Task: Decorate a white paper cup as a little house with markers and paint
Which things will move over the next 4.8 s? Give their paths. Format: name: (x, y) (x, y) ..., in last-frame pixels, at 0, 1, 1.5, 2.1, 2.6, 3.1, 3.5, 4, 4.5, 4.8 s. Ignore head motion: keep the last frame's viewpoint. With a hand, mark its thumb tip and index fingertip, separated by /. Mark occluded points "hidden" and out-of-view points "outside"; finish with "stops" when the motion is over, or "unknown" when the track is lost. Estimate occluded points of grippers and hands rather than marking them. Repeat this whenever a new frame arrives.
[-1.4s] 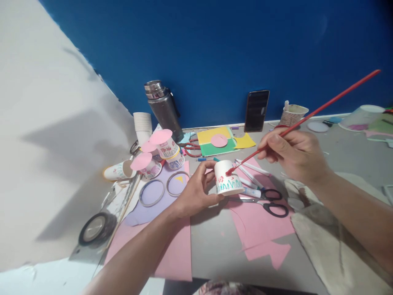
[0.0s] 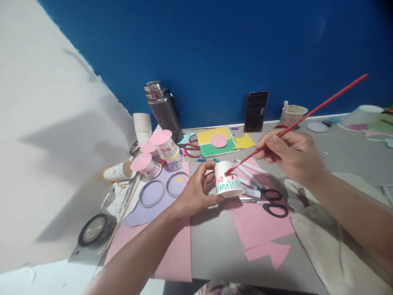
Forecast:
long red paintbrush: (297, 123) (301, 121) (299, 122) (303, 120) (299, 121) (301, 119) (299, 120) (300, 120) (302, 120) (311, 121)
left hand: (228, 201)/(220, 170) (228, 202)/(220, 170) (229, 202)/(221, 171) (229, 203)/(221, 171) (228, 203)/(220, 171) (228, 202)/(221, 170) (228, 202)/(221, 169) (228, 202)/(221, 169) (229, 201)/(222, 169) (225, 193)/(216, 156)
right hand: (267, 135)/(258, 148) (271, 132)/(263, 146) (267, 136)/(259, 150) (270, 133)/(262, 147) (268, 134)/(261, 148) (274, 130)/(267, 141) (272, 132)/(265, 144) (276, 129)/(268, 141) (273, 131)/(264, 144) (277, 124)/(264, 130)

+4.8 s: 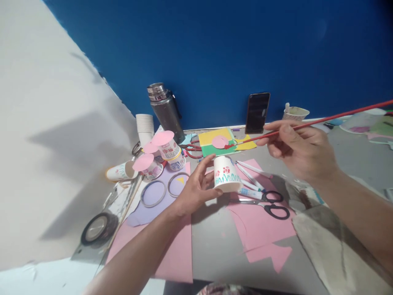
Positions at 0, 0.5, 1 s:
long red paintbrush: (312, 123) (266, 176) (255, 182)
right hand: (278, 125)/(265, 131) (241, 189)/(231, 149) (237, 194)/(224, 159)

